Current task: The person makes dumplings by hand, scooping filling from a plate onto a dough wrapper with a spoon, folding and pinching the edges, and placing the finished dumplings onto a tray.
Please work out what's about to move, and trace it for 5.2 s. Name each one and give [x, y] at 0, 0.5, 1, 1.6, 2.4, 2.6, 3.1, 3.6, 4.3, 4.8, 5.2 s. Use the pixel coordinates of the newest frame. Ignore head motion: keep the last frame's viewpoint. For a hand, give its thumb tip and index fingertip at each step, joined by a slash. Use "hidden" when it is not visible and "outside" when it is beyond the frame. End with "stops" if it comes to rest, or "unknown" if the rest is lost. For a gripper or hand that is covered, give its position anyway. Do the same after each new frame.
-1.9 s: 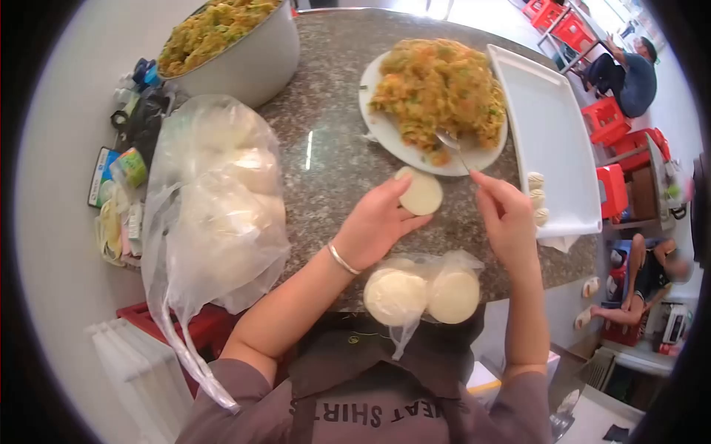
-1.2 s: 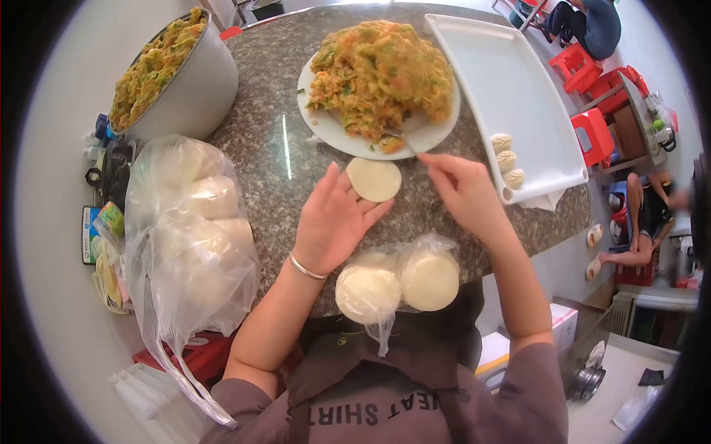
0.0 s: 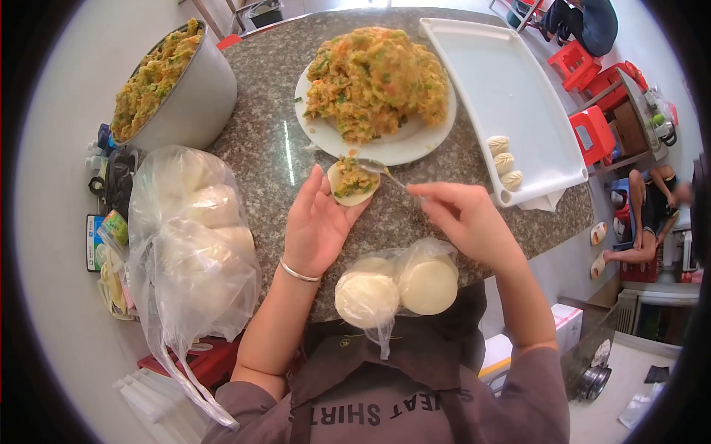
metal spoon: [398, 182] [392, 197] [402, 172] stops
round dough wrapper / dumpling: [353, 182] [350, 183] [347, 179] [370, 192] [379, 198] [379, 199] [386, 205] [383, 197] [379, 204] [388, 213] [381, 210]
left hand: [310, 165]/[356, 162] [315, 167]/[351, 160] [328, 172]/[348, 156] [372, 209]/[365, 170] [378, 219]/[377, 197] [376, 214]/[375, 195] [381, 221]/[384, 203] [377, 211]/[370, 193] [381, 213]/[369, 191] [384, 226]/[382, 216] [384, 219]/[371, 187]
right hand: [429, 208]/[415, 192] [426, 216]/[407, 201] [435, 206]/[421, 183] [396, 204]/[393, 184] [399, 202]/[401, 190] [398, 206]/[404, 197] [405, 202]/[408, 196] [406, 199]/[411, 193] [401, 203]/[407, 197] [403, 211]/[408, 204] [400, 206]/[408, 201]

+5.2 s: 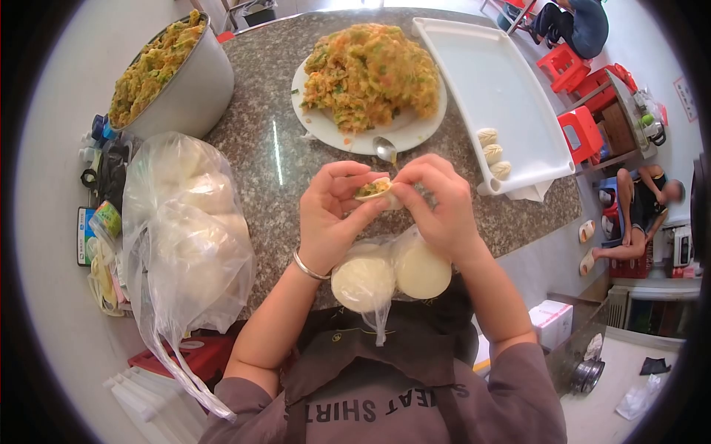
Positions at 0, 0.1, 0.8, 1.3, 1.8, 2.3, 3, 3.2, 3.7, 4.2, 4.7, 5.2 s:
left hand: [380, 202]/[368, 170] [380, 199]/[372, 163] [370, 196]/[358, 168] [376, 199]/[375, 183] [372, 196]/[370, 187] [377, 203]/[379, 184] [375, 196]/[374, 182] [375, 199]/[375, 186] [372, 195]/[370, 184] [377, 200]/[376, 189] [363, 183]/[367, 171] [360, 180]/[362, 170]
right hand: [396, 188]/[403, 184] [397, 187]/[401, 186] [403, 179]/[406, 180] [402, 180]/[407, 176] [392, 185]/[397, 179] [395, 187]/[400, 181] [389, 186]/[396, 180] [395, 188]/[399, 181] [386, 187]/[391, 181] [387, 184]/[392, 178] [380, 182]/[385, 176] [375, 180]/[382, 177]

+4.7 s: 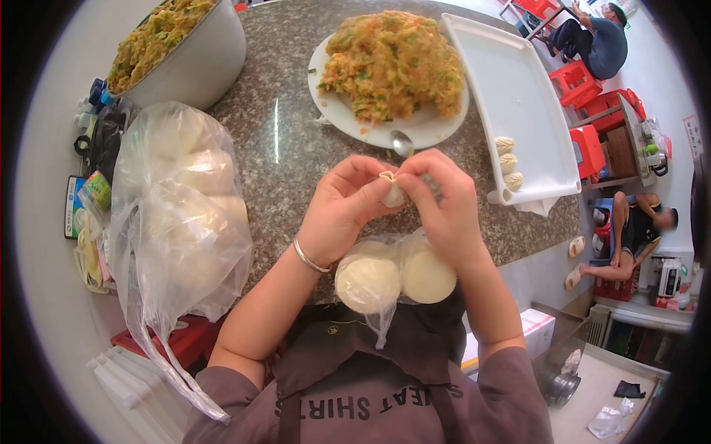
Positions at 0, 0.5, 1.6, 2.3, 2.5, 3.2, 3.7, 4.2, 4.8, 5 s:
metal spoon: [408, 153] [408, 153] [408, 153] [408, 153] [408, 153] [408, 153] [408, 153] [425, 151] [408, 139] [401, 135]
round dough wrapper / dumpling: [392, 190] [389, 189] [401, 205] [499, 129] stops
round dough wrapper / dumpling: hidden hidden hidden [429, 274] [429, 274] [429, 274] [425, 235] [375, 182] [373, 178] [370, 171]
left hand: [383, 180]/[387, 168] [380, 177]/[383, 166] [382, 175]/[388, 161] [372, 167]/[387, 160] [373, 169]/[389, 164] [371, 167]/[391, 163] [398, 230]/[428, 209] [360, 163]/[378, 158] [355, 159]/[378, 158] [348, 155]/[376, 153]
right hand: [401, 181]/[406, 176] [396, 179]/[403, 176] [401, 225]/[399, 184] [510, 141]/[503, 130] [450, 250]/[447, 235] [440, 259]/[446, 247] [449, 222]/[455, 217] [441, 185]/[438, 163] [431, 163]/[423, 142] [427, 159]/[416, 138]

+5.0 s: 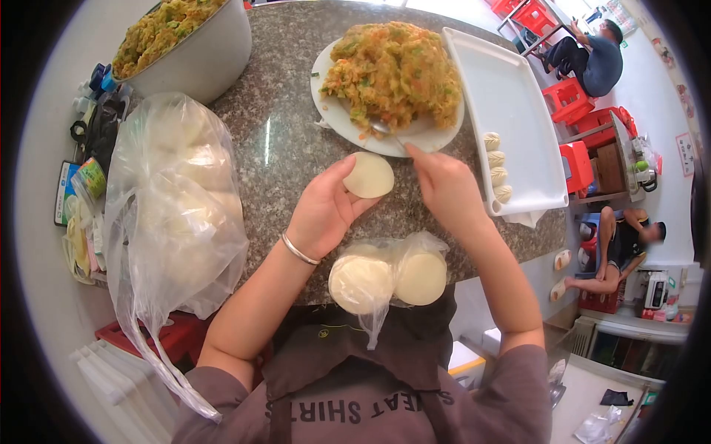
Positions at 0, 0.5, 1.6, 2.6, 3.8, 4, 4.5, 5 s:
metal spoon: [400, 142] [407, 158] [398, 151] [414, 177] [399, 176] [407, 168] [412, 156] [415, 162]
round dough wrapper / dumpling: [368, 175] [370, 166] [363, 162] [369, 172] [363, 164] [362, 163] [376, 168] [390, 178]
left hand: [348, 158]/[374, 159] [336, 149]/[374, 145] [327, 143]/[365, 146] [355, 157]/[370, 149] [330, 148]/[363, 147] [327, 145]/[362, 147] [370, 175]/[376, 146] [386, 197]/[380, 148]
right hand: [422, 167]/[413, 146] [428, 184]/[419, 165] [420, 180]/[411, 163] [429, 190]/[416, 183] [418, 205]/[409, 183] [427, 203]/[417, 181] [426, 183]/[424, 163] [409, 194]/[408, 175]

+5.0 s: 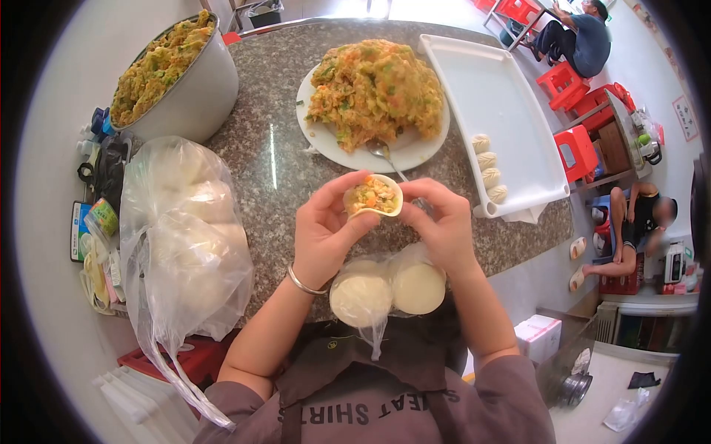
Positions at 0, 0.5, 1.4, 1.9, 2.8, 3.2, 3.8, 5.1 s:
round dough wrapper / dumpling: [374, 196] [381, 203] [376, 212] [382, 215] [375, 213] [382, 211] [386, 207] [374, 213]
left hand: [372, 216]/[361, 169] [373, 220]/[376, 199] [382, 225]/[363, 183] [383, 229]/[366, 181] [382, 223]/[361, 185] [376, 219]/[372, 204] [375, 219]/[377, 200] [375, 214]/[369, 196]
right hand: [395, 209]/[392, 191] [402, 202]/[400, 195] [398, 212]/[403, 204] [405, 214]/[410, 206] [399, 212]/[403, 204] [395, 207]/[399, 202] [398, 205]/[404, 199] [391, 208]/[396, 201]

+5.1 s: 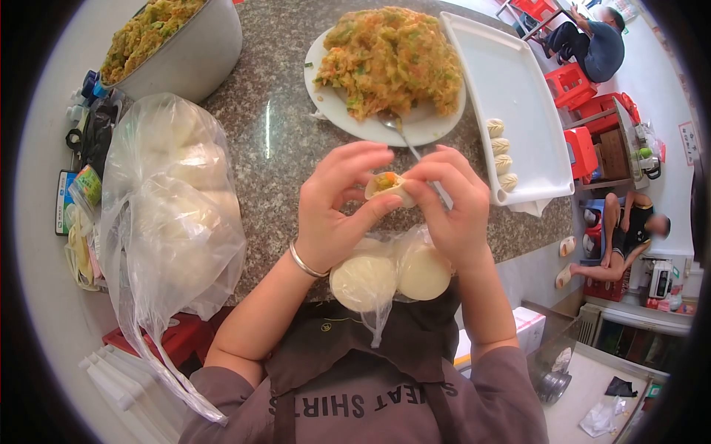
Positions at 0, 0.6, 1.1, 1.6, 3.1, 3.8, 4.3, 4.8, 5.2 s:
round dough wrapper / dumpling: [389, 189] [402, 190] [402, 187] [398, 189] [395, 190] [385, 188] [398, 189] [403, 202] [493, 110]
left hand: [391, 190]/[386, 169] [391, 201]/[394, 185] [387, 190]/[389, 175] [387, 192]/[385, 179] [385, 189]/[385, 176] [375, 178]/[376, 167] [372, 173]/[395, 170] [381, 176]/[389, 158] [373, 169]/[384, 157]
right hand: [408, 184]/[414, 177] [408, 183]/[414, 177] [409, 182]/[415, 176] [406, 183]/[414, 179] [401, 182]/[406, 176] [391, 177]/[398, 175] [423, 167]/[419, 160] [404, 217]/[400, 177] [493, 112]/[489, 101]

